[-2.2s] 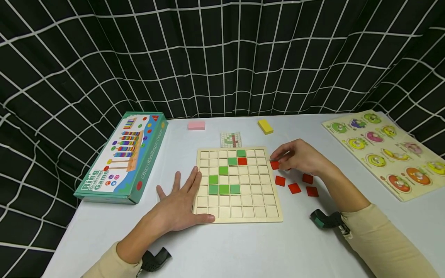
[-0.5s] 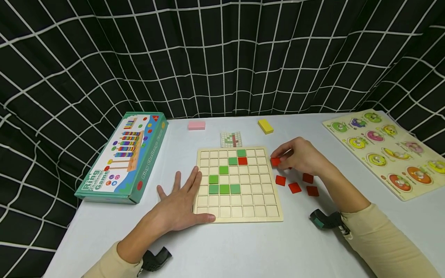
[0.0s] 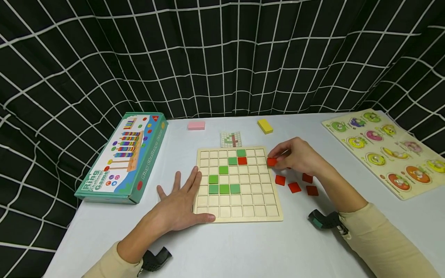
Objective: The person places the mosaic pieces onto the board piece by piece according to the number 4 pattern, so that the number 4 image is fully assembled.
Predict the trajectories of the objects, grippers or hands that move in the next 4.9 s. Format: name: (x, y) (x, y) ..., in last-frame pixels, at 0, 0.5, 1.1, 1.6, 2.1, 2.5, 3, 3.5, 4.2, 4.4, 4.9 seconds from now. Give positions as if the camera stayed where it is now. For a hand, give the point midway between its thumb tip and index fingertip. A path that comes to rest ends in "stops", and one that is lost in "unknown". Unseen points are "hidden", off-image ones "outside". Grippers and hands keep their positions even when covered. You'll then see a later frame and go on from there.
red square mosaic tile: (272, 162) (260, 165) (247, 168) (245, 168) stops
right hand: (276, 162) (264, 166) (253, 169) (250, 170) (248, 171) (249, 171) (249, 168) (265, 158) (290, 154) (291, 155) (293, 161)

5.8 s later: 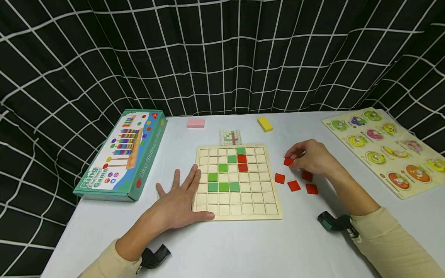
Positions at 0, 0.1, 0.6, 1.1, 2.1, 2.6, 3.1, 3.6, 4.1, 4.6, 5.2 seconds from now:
red square mosaic tile: (289, 161) (289, 161) (290, 161) (288, 160) (273, 161) (259, 166) (251, 170) (246, 175) stops
right hand: (292, 163) (292, 163) (294, 161) (292, 161) (276, 161) (263, 166) (255, 172) (252, 176) (250, 178) (249, 179) (258, 172)

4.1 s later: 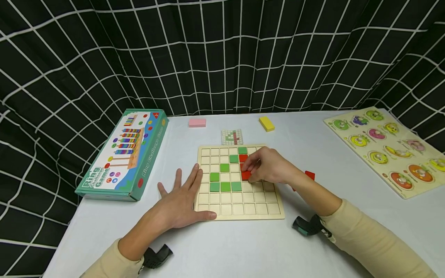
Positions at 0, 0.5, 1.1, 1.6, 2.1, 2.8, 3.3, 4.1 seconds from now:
right hand: (252, 178) (251, 178) (260, 171) (282, 172) (287, 176) (286, 179) (287, 180) (286, 175)

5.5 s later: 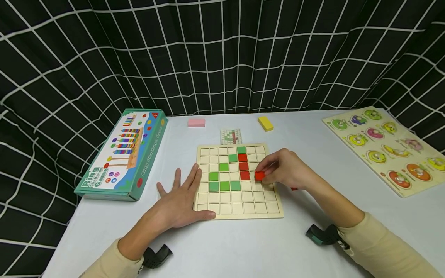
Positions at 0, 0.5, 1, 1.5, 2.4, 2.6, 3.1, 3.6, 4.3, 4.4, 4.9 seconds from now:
red square mosaic tile: (259, 176) (251, 182) (247, 185) stops
right hand: (264, 178) (257, 183) (252, 186) (251, 187) (257, 181) (262, 179) (279, 175) (293, 177) (301, 185) stops

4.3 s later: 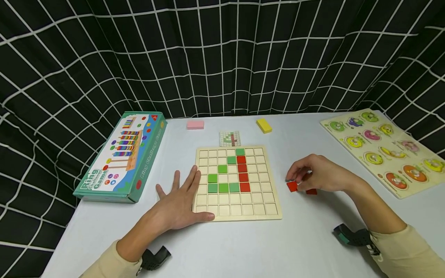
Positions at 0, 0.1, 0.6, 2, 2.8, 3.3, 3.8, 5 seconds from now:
red square mosaic tile: (293, 186) (293, 186) (293, 186) (288, 182) (282, 179) (271, 182) (259, 187) (247, 197)
right hand: (299, 186) (299, 186) (297, 188) (295, 183) (287, 181) (275, 184) (266, 189) (254, 198)

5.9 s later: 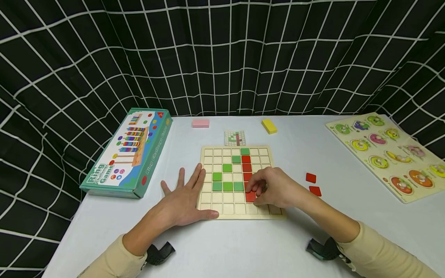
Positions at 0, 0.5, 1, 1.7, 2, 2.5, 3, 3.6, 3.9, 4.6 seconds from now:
right hand: (257, 199) (260, 196) (274, 188) (301, 175) (307, 174) (312, 174) (314, 178) stops

